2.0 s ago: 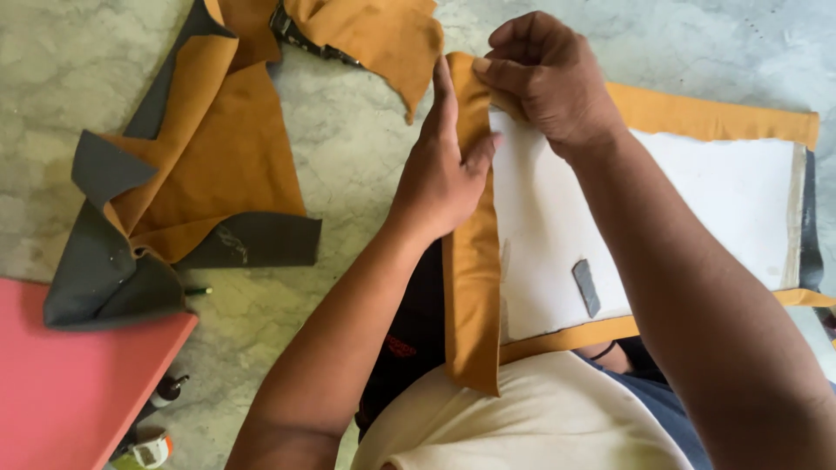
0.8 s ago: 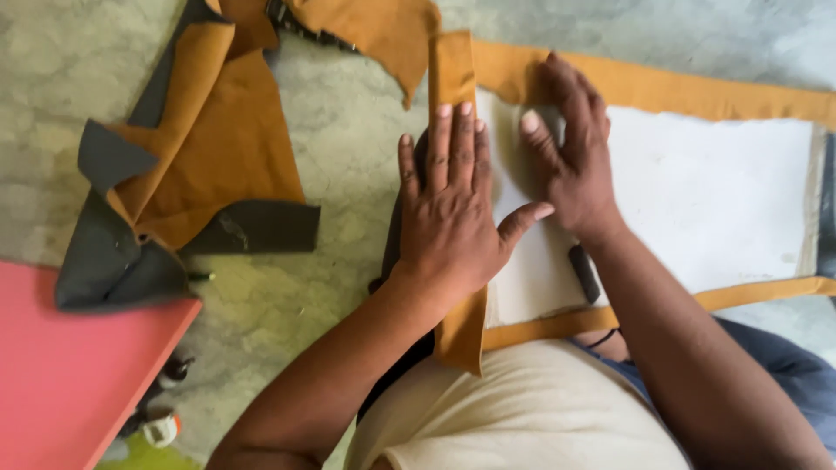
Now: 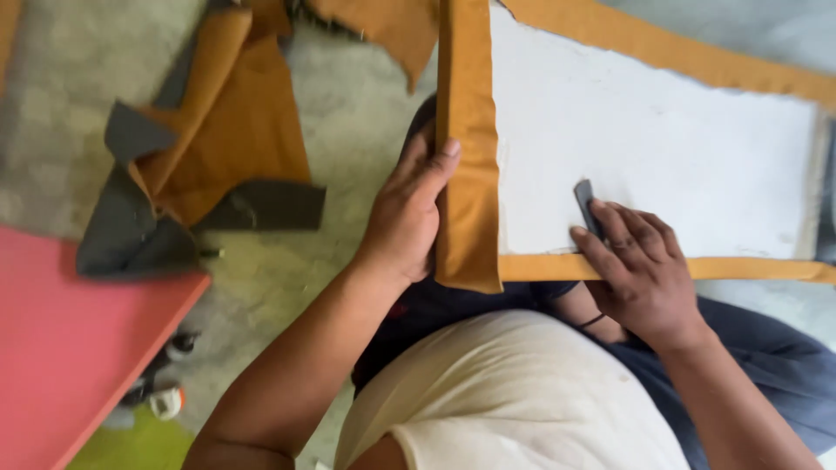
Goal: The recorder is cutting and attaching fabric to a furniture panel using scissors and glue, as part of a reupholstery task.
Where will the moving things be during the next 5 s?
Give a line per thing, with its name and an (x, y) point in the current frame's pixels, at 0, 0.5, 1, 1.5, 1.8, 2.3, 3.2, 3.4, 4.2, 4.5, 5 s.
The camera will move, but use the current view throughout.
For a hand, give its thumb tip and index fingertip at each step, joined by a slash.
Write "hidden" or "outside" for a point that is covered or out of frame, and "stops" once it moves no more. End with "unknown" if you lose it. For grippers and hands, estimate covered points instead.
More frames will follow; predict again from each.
white panel edged with mustard fabric: (634, 157) outside hidden hidden hidden hidden hidden hidden hidden hidden hidden
small narrow gray scrap: (588, 206) (666, 203) (766, 199) stops
right hand: (592, 271)/(581, 225) (706, 225)/outside unknown

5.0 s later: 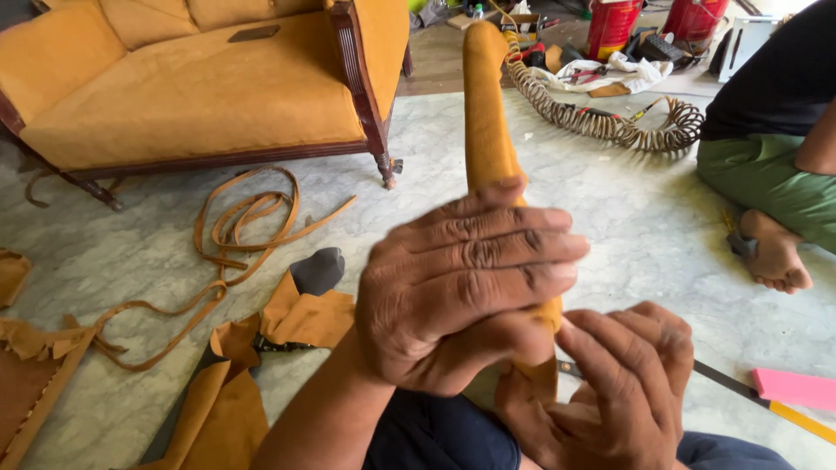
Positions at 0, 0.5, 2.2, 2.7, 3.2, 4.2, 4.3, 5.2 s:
white panel edged with mustard fabric: (512, 255) (492, 258) (376, 280) (655, 136) (603, 182) (563, 225) (538, 213) (502, 224)
left hand: (548, 345)/(560, 278) (574, 423)/(557, 339) unknown
right hand: (519, 344)/(567, 321) (499, 364)/(553, 348) (626, 300)/(626, 281) unknown

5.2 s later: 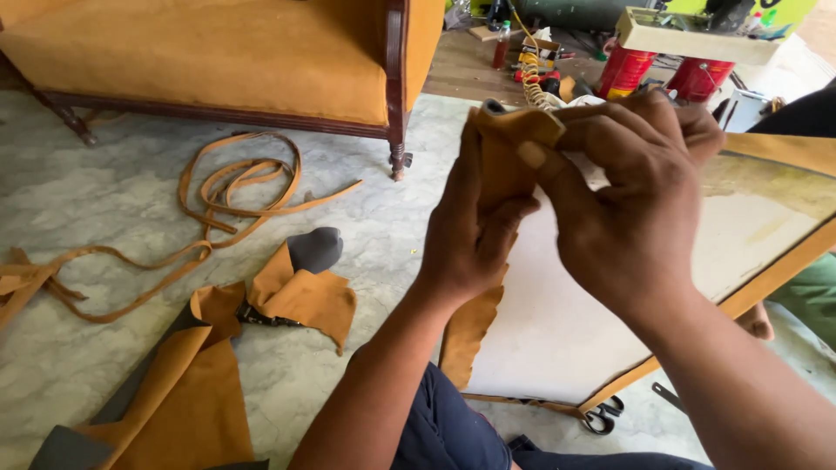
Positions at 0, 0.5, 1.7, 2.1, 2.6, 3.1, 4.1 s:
white panel edged with mustard fabric: (594, 261) (613, 263) (674, 273) (655, 285) (640, 287) (625, 268) (610, 270)
left hand: (525, 203)/(471, 117) (527, 207)/(483, 134) (543, 237)/(479, 149) (552, 243)/(484, 149) (540, 234)/(482, 150) (531, 227)/(476, 139) (550, 219)/(502, 133)
right hand: (530, 153)/(553, 162) (525, 210)/(542, 205) (535, 263)/(530, 237) (555, 137)/(536, 77) (524, 135)/(521, 119) (578, 183)/(621, 137) (547, 185)/(580, 176)

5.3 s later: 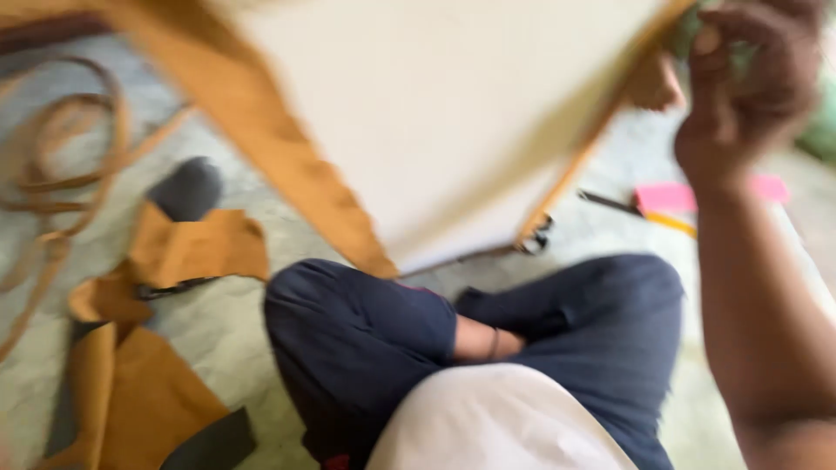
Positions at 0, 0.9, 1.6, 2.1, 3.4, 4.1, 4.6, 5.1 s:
white panel edged with mustard fabric: hidden (502, 126) (472, 117) (466, 126) (472, 128) (476, 126) (486, 123) (506, 151)
large black-handled scissors: (532, 238) (613, 268) (576, 160) (495, 90) (491, 71) (497, 83) (476, 225) (398, 186)
square gray-backed mustard fabric offcut: hidden hidden hidden hidden outside outside outside (133, 87)
right hand: (703, 38)/(712, 31) (630, 283)/(624, 281) (551, 245)/(624, 205) (491, 197)/(569, 154) (509, 160)/(588, 160) (501, 186)/(574, 144) (502, 325)/(491, 280) (438, 301)/(418, 271)

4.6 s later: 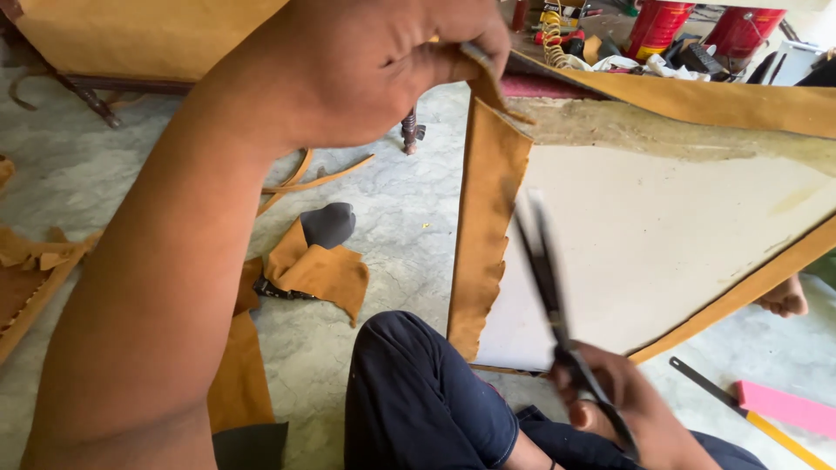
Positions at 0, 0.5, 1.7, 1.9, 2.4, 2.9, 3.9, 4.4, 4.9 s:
white panel edged with mustard fabric: (614, 228) (627, 251) (621, 260) (610, 257) (607, 253) (613, 235) (604, 230) (600, 232) (607, 231)
large black-handled scissors: (556, 320) (510, 262) (484, 245) (491, 236) (637, 267) (775, 336) (770, 352) (734, 354) (685, 360)
square gray-backed mustard fabric offcut: (489, 84) (456, 136) (380, 113) (413, 135) (247, 110) hidden hidden hidden hidden
left hand: (478, 69)/(492, 55) (390, 93)/(452, 117) (390, 103)/(400, 98) (415, 124)/(413, 134) (331, 154)/(281, 119) (464, 147)/(492, 154) (463, 175)/(470, 155) (454, 156)/(468, 161) (461, 172)/(466, 151)
right hand: (577, 403)/(565, 368) (543, 347)/(514, 329) (489, 337)/(508, 332) (503, 330)/(505, 323) (616, 376)/(602, 372) (703, 408)/(703, 403) (710, 413)/(708, 418) (685, 414)/(690, 412) (644, 418)/(658, 420)

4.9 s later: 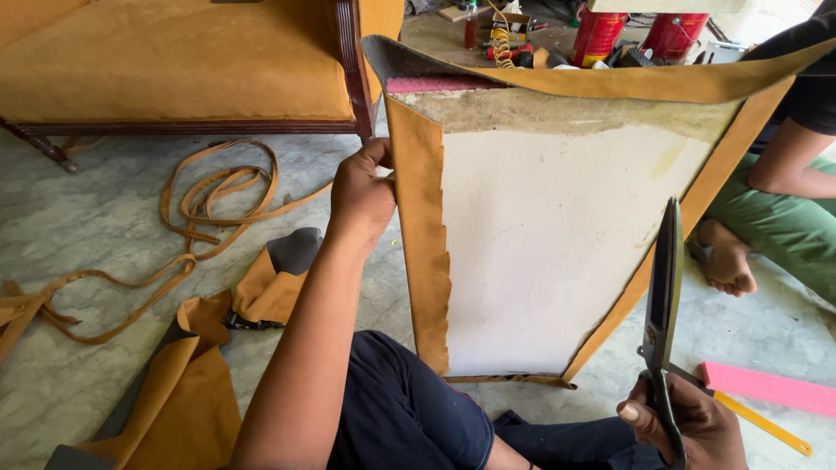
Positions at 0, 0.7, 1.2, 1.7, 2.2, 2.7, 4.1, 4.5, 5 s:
white panel edged with mustard fabric: (546, 222) (519, 225) (510, 223) (507, 224) (534, 221) (527, 233) (575, 237) (577, 234) (583, 236)
large black-handled scissors: (656, 342) (558, 242) (549, 252) (582, 281) (584, 271) (545, 273) (541, 254) (541, 248) (542, 255)
left hand: (414, 176)/(416, 155) (377, 161)/(409, 129) (385, 165)/(398, 124) (415, 157)/(406, 162) (447, 147)/(403, 168) (401, 184)/(399, 190) (447, 198)/(437, 195) (447, 192)/(432, 188) (463, 190)/(463, 185)
right hand: (620, 404)/(635, 404) (545, 285)/(608, 284) (537, 278)/(596, 285) (555, 291)/(612, 300) (555, 294)/(618, 304) (528, 299)/(590, 299) (549, 273)/(589, 289) (537, 284)/(580, 311) (532, 279)/(582, 292)

